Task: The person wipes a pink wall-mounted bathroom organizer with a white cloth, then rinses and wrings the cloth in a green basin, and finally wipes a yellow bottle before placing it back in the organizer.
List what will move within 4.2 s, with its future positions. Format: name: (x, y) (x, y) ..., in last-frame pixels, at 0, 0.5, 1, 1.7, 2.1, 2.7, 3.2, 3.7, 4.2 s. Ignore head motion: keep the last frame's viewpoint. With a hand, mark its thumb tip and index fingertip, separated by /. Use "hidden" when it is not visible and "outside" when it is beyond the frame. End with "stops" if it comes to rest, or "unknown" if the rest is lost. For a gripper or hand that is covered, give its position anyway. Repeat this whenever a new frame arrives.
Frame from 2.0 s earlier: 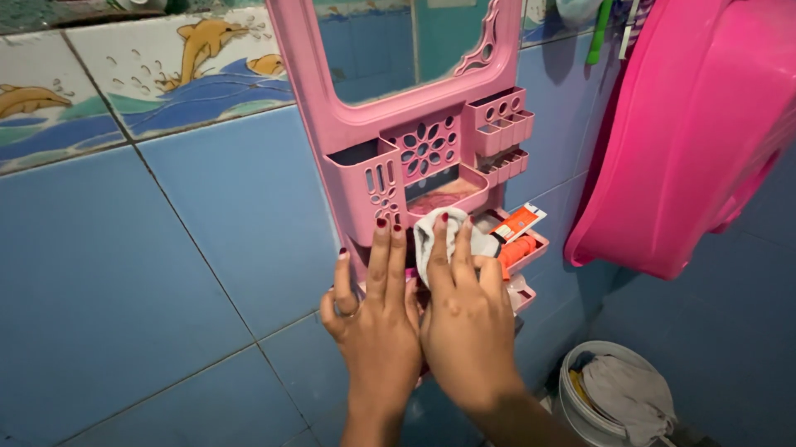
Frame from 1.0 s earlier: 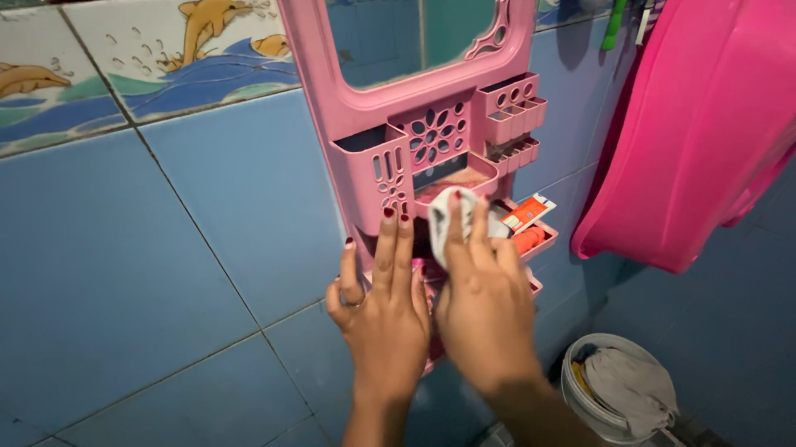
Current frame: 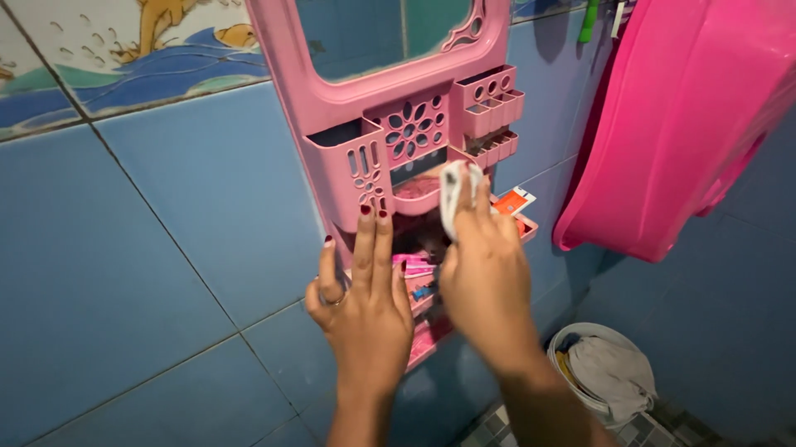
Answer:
white patterned cloth with dark trim: (463, 196) (486, 184) (550, 251) (448, 315) (463, 297) (427, 325) (449, 309) (439, 314) (465, 301)
left hand: (398, 268)/(384, 220) (398, 268)/(385, 220) (399, 272)/(384, 222) (376, 342)/(385, 318) (375, 347)/(391, 318) (374, 354)/(390, 321) (371, 357)/(389, 323) (375, 355)/(388, 321) (400, 333)/(389, 325)
right hand: (464, 250)/(464, 174) (495, 222)/(492, 162) (568, 253)/(563, 211) (456, 336)/(436, 317) (467, 317)/(454, 292) (434, 346)/(417, 317) (456, 333)/(443, 304) (446, 340)/(435, 306) (473, 317)/(460, 295)

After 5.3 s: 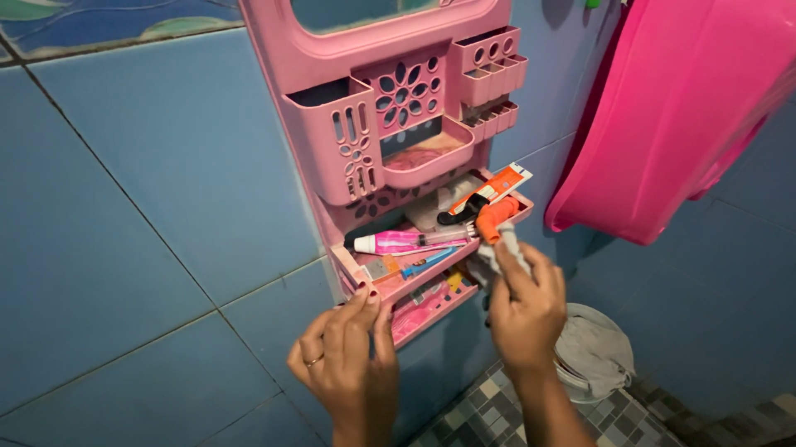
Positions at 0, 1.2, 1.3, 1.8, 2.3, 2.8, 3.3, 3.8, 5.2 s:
white patterned cloth with dark trim: (507, 251) (522, 230) (524, 226) (524, 258) (503, 321) (389, 364) (277, 320) (332, 270) (366, 308)
left hand: (384, 305)/(374, 302) (385, 304)/(377, 302) (385, 303)/(379, 304) (386, 303)/(378, 304) (378, 345)/(353, 306) (386, 370)/(377, 339) (267, 333)/(237, 322) (333, 289)/(315, 254) (383, 319)/(377, 291)
right hand: (508, 270)/(500, 242) (545, 245)/(528, 200) (549, 239)/(523, 196) (543, 240)/(529, 226) (524, 297)/(519, 275) (402, 336)/(396, 327) (426, 328)/(423, 310) (413, 337)/(403, 285) (443, 343)/(405, 293)

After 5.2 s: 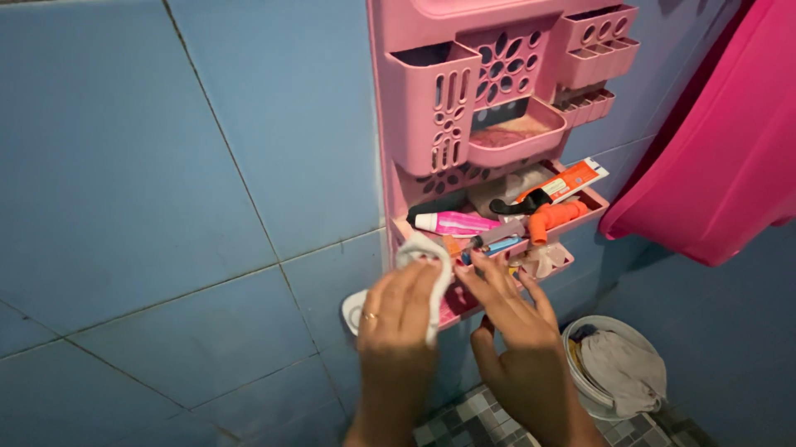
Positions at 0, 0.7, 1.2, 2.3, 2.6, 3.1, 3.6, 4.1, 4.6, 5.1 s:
white patterned cloth with dark trim: (417, 283) (403, 281) (375, 360) outside hidden outside hidden hidden hidden hidden
left hand: (432, 296)/(430, 267) (412, 299)/(406, 259) (352, 368)/(364, 326) unknown
right hand: (491, 328)/(459, 274) (489, 326)/(461, 271) (465, 339)/(451, 276) outside unknown

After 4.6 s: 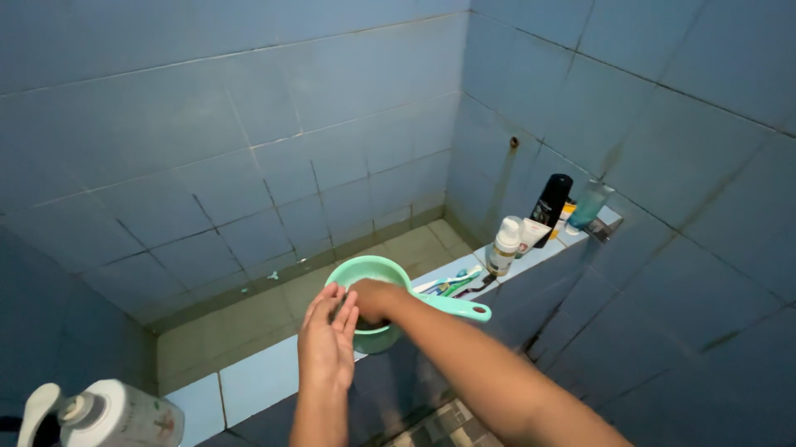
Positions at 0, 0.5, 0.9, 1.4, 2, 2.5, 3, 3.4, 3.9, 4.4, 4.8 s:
white patterned cloth with dark trim: (376, 313) (380, 310) (378, 295) (376, 276) (373, 256) (377, 301) (374, 278) (371, 255) (368, 258) (380, 301) (376, 288)
left hand: (331, 301)/(335, 288) (351, 263)/(351, 271) (365, 262)/(379, 280) (345, 249)/(379, 265) (357, 246)/(369, 254) (360, 270)/(379, 279) (375, 271)/(385, 277) (356, 237)/(372, 244) (355, 264)/(370, 269) (355, 258)/(380, 265) (367, 258)/(377, 272)
right hand: (356, 315)/(360, 318) (364, 282)/(372, 281) (378, 300)/(379, 296) (370, 249)/(356, 235) (363, 249)/(368, 246) (376, 299)/(367, 285) (359, 298)/(352, 290) (352, 260)/(352, 238) (360, 254)/(371, 256) (373, 295)/(363, 285) (367, 302)/(360, 294)

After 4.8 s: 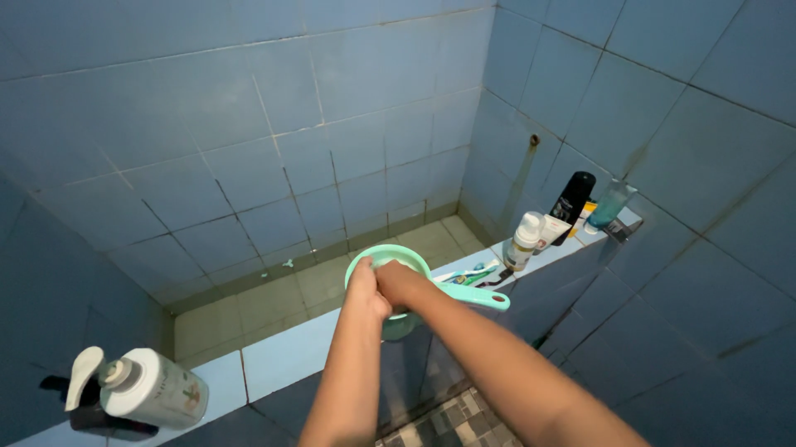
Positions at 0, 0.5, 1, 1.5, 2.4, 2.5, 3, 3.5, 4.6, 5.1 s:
white patterned cloth with dark trim: (387, 276) (383, 258) (385, 273) (388, 287) (379, 247) (380, 249) (373, 241) hidden (377, 252) (379, 259)
left hand: (380, 246)/(388, 261) (364, 239)/(377, 254) (370, 246)/(380, 249) (372, 249)/(391, 259) (362, 231)/(378, 244) (364, 234)/(379, 244) (360, 236)/(373, 239) (365, 244)/(369, 246) (375, 241)/(366, 230) (352, 230)/(348, 228)
right hand: (377, 289)/(371, 282) (366, 260)/(370, 229) (381, 245)/(387, 251) (386, 283)/(376, 277) (380, 218)/(369, 202) (385, 204)/(374, 200) (360, 236)/(374, 234) (372, 234)/(377, 245) (388, 212)/(385, 190) (375, 247)/(381, 227)

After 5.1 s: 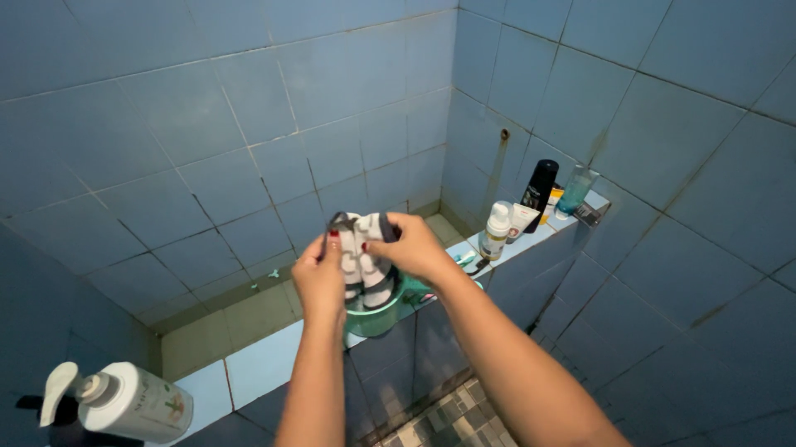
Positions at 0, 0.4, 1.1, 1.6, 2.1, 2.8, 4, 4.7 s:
white patterned cloth with dark trim: (366, 261) (353, 232) (382, 236) (378, 261) (382, 273) hidden (367, 255) (377, 276)
left hand: (338, 234)/(334, 232) (281, 219)/(281, 218) (362, 221)/(357, 218) (371, 239)/(363, 235) (376, 259)/(380, 257) (381, 234)/(375, 249) (354, 243)/(367, 246) (341, 250)/(376, 256)
right hand: (361, 249)/(366, 230) (414, 204)/(419, 197) (393, 214)/(389, 194) (391, 232)/(377, 214) (380, 261)/(385, 258) (363, 285)/(363, 282) (348, 254)/(355, 246) (355, 262)/(359, 248)

